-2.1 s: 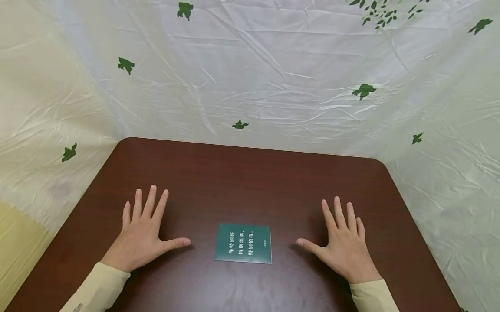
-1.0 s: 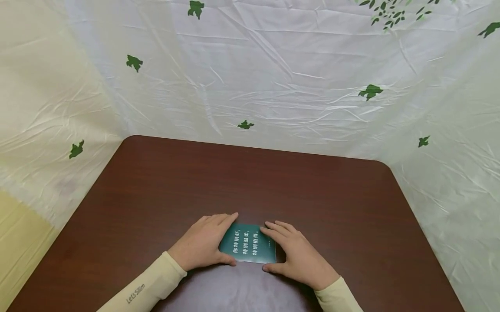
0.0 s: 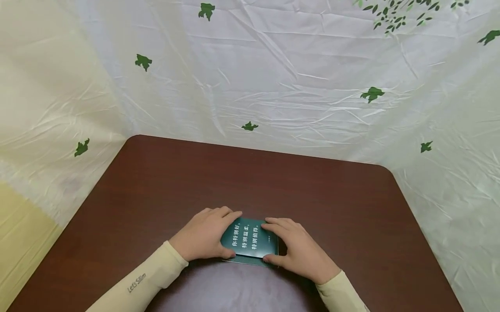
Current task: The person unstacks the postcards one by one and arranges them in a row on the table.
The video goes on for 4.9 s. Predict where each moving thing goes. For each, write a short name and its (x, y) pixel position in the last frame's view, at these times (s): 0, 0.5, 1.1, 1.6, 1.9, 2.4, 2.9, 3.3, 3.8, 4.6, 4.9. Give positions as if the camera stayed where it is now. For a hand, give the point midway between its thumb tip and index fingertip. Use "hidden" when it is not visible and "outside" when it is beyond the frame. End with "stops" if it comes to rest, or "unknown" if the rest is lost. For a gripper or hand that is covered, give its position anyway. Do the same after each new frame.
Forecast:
green postcard with three lines of text: (249, 237) (205, 198) (176, 191) (171, 191) (167, 191) stops
green postcard with four large characters: hidden (247, 247) (247, 247) (247, 247) (247, 247) (247, 247) (255, 245) (255, 242) (256, 242) (241, 218) (227, 197)
left hand: (247, 231) (206, 193) (177, 187) (174, 187) (170, 187) (204, 190) (253, 238) (251, 237) (251, 236) (238, 211) (227, 192)
right hand: (270, 239) (228, 201) (199, 192) (194, 191) (190, 192) (234, 201) (268, 243) (267, 242) (268, 241) (253, 218) (243, 198)

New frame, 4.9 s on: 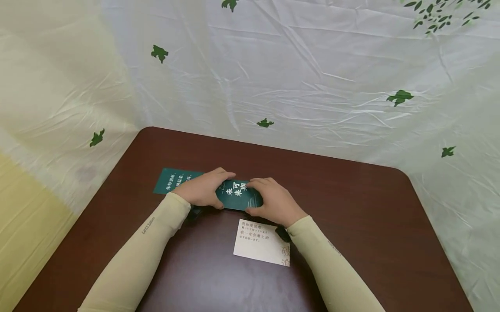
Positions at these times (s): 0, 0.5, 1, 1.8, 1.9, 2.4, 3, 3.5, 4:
green postcard with four large characters: (238, 194) (227, 187) (227, 190) stops
left hand: (239, 190) (228, 182) (228, 185) (226, 187) (228, 186) (268, 223) (259, 237) stops
right hand: (255, 197) (243, 190) (243, 192) (241, 195) (242, 195) (270, 235) (273, 248) stops

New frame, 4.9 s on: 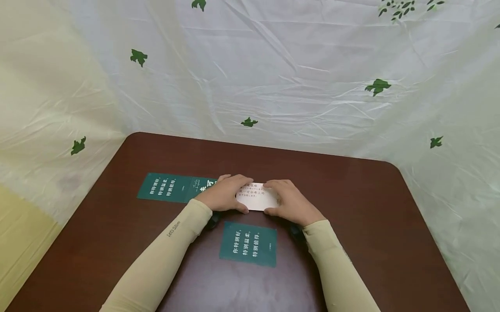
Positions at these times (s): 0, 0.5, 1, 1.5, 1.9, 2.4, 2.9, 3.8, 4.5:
green postcard with three lines of text: (248, 244) (248, 244) (248, 244) (248, 244) (248, 244) (248, 244) (250, 242) (267, 219) (307, 199)
left hand: (260, 194) (258, 194) (257, 193) (257, 192) (252, 211) (249, 237) (249, 239) (267, 216) (304, 197)
right hand: (272, 197) (271, 197) (269, 198) (269, 195) (272, 215) (271, 241) (271, 243) (286, 218) (322, 197)

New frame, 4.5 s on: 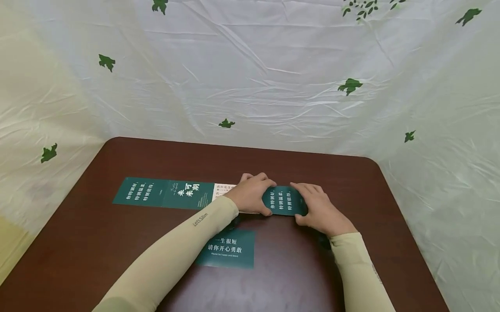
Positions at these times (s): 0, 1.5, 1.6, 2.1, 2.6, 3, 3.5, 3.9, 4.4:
green postcard with two lines of text: (226, 248) (226, 248) (226, 248) (224, 245) (223, 246) (222, 247) (227, 245) (266, 215) (323, 195)
left hand: (282, 198) (236, 224) (230, 231) (226, 242) (226, 244) (227, 245) (232, 242) (269, 214) (324, 195)
right hand: (300, 197) (254, 226) (244, 237) (236, 246) (236, 247) (235, 245) (239, 243) (279, 212) (334, 193)

